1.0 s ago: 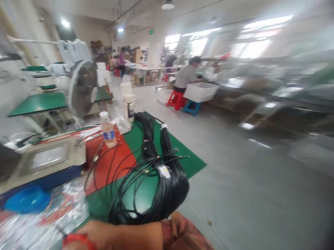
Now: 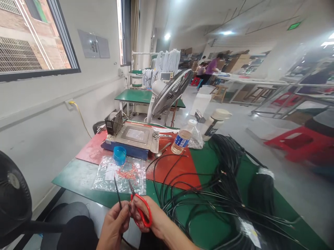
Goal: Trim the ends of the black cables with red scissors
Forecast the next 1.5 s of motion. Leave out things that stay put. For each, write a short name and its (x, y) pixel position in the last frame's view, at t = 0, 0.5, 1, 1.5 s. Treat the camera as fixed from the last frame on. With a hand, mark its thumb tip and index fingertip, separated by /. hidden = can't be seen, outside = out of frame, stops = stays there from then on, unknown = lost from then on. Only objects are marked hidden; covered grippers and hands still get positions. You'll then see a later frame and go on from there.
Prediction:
right hand: (134, 195)/(132, 211) (130, 200)/(134, 215) stops

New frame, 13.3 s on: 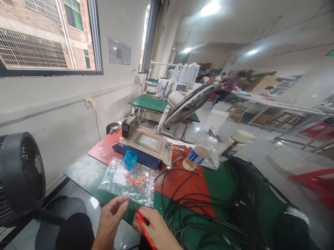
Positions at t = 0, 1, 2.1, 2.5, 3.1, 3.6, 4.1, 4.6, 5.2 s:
red-handled scissors: (142, 225) (149, 202) (146, 211) (144, 214) (147, 216) (147, 219) (145, 216) (146, 216) (143, 212)
single black cable: (128, 203) (132, 197) (134, 216) (134, 217) (136, 215) (136, 217) (134, 216) (134, 214) (125, 215)
left hand: (130, 201)/(130, 199) (133, 197)/(133, 194) (134, 206)/(136, 211) (135, 205)/(137, 212) (136, 208)/(138, 218) (136, 212)/(139, 223) (136, 207)/(137, 213) (132, 206)/(135, 209) (126, 200)/(127, 202)
right hand: (131, 221)/(142, 227) (139, 194)/(142, 208) (139, 195)/(136, 216) (136, 203)/(136, 222) (138, 199)/(138, 220) (138, 208)/(140, 225) (139, 202)/(137, 224) (139, 201)/(135, 221) (136, 210)/(140, 205)

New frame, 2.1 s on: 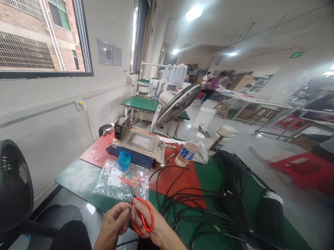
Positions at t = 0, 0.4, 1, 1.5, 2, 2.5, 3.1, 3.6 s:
red-handled scissors: (140, 210) (139, 214) (142, 215) (143, 218) (140, 216) (141, 215) (138, 212) (138, 210)
single black cable: (129, 217) (129, 218) (131, 215) (131, 218) (129, 217) (129, 215) (121, 217) (122, 220)
left hand: (129, 207)/(131, 212) (129, 206)/(133, 213) (131, 209)/(134, 219) (131, 212)/(134, 223) (130, 208)/(133, 214) (127, 207)/(130, 210) (120, 202)/(122, 204) (125, 205)/(124, 206)
right hand: (133, 196)/(132, 217) (130, 204)/(131, 222) (133, 200)/(134, 221) (133, 209)/(135, 225) (134, 203)/(132, 225) (133, 202)/(131, 222) (131, 211)/(136, 206) (140, 205)/(141, 209)

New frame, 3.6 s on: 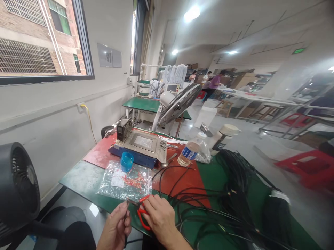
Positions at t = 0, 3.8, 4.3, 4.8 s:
red-handled scissors: (142, 210) (148, 137) stops
single black cable: (126, 219) (151, 158) stops
right hand: (143, 205)/(145, 208) (144, 138)/(143, 139) stops

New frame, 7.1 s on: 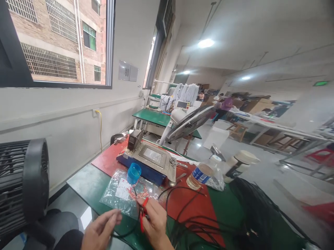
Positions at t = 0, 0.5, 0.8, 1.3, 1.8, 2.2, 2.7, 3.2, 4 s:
red-handled scissors: (142, 212) (142, 237) (145, 235) (146, 234) (149, 246) outside (152, 241) (157, 238) outside
single black cable: (137, 217) (119, 240) (124, 243) (127, 246) (126, 243) (125, 245) outside outside outside
left hand: (121, 214)/(122, 211) (124, 222)/(126, 221) (130, 225)/(132, 227) (134, 228)/(135, 231) (133, 228)/(133, 228) (130, 229)/(129, 226) (105, 238)/(104, 233) (119, 239)/(118, 235) (135, 246)/(134, 245)
right hand: (144, 206)/(137, 200) (137, 239)/(136, 224) (144, 229)/(144, 228) (148, 226)/(147, 231) (140, 238)/outside (145, 249)/outside (155, 228)/(165, 238) (158, 239)/(161, 236) outside

